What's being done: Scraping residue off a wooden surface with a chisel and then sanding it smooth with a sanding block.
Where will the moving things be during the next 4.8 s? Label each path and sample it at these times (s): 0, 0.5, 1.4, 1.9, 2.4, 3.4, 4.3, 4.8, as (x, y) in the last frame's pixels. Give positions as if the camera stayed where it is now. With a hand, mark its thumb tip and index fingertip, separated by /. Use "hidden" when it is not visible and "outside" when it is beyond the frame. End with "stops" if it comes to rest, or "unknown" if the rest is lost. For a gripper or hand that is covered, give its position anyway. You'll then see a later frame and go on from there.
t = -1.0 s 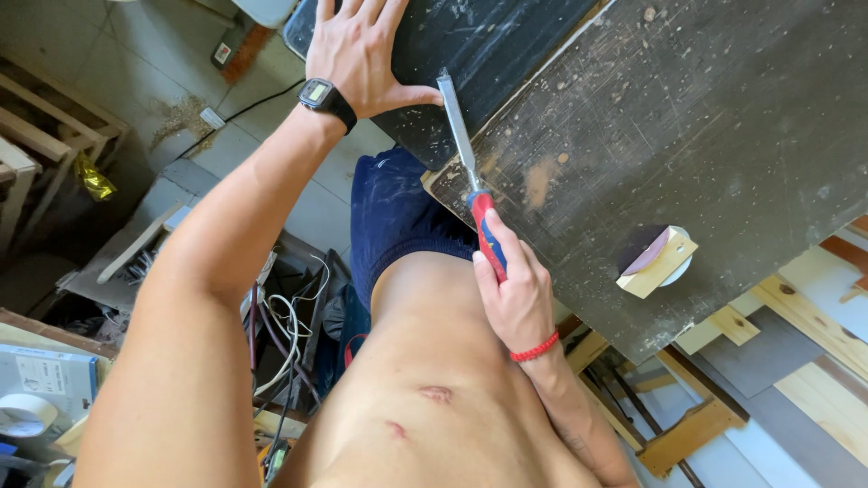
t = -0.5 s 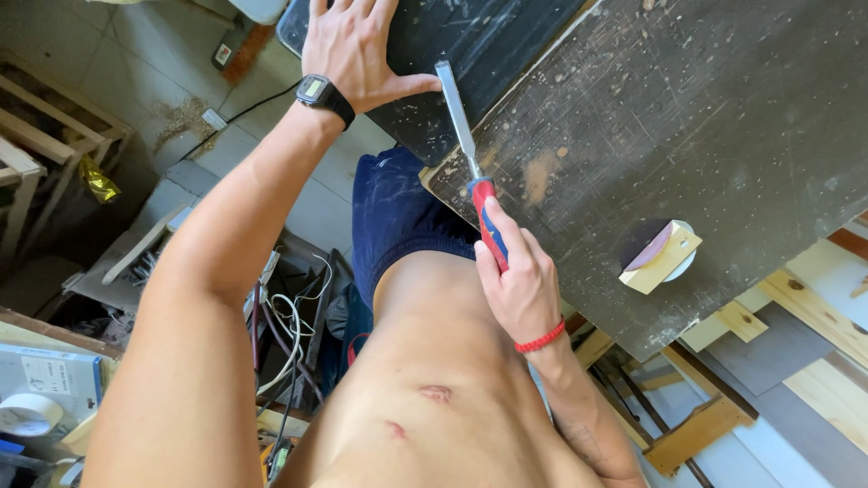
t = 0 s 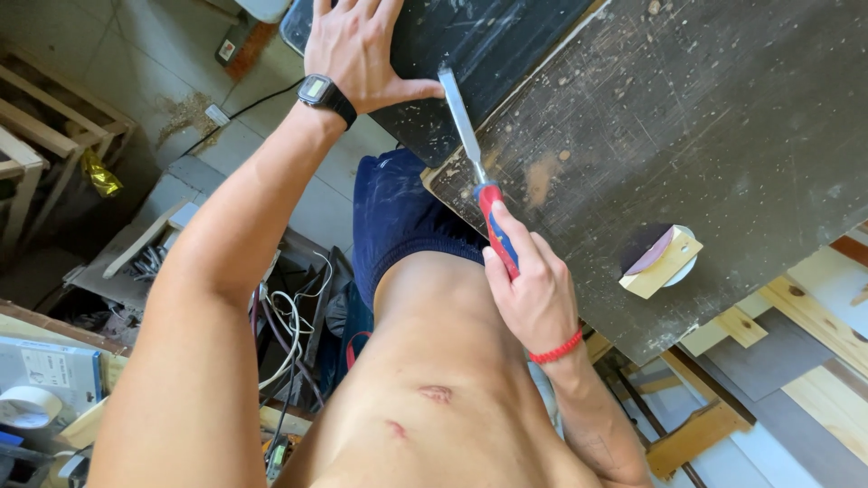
chisel with red and blue handle: (480, 174) (547, 182) (529, 220) (523, 241) (539, 223) (552, 206) (637, 422) outside
left hand: (447, 93)/outside (417, 153)/(460, 78) (379, 25)/outside (279, 17)/outside outside outside (600, 294)/(676, 274) (649, 257)/(682, 253)
right hand: (491, 253)/(495, 204) (551, 256)/(568, 213) (545, 290)/(558, 246) (540, 303)/(550, 260) (552, 288)/(565, 244) (562, 272)/(576, 233) (599, 448)/(614, 442) outside

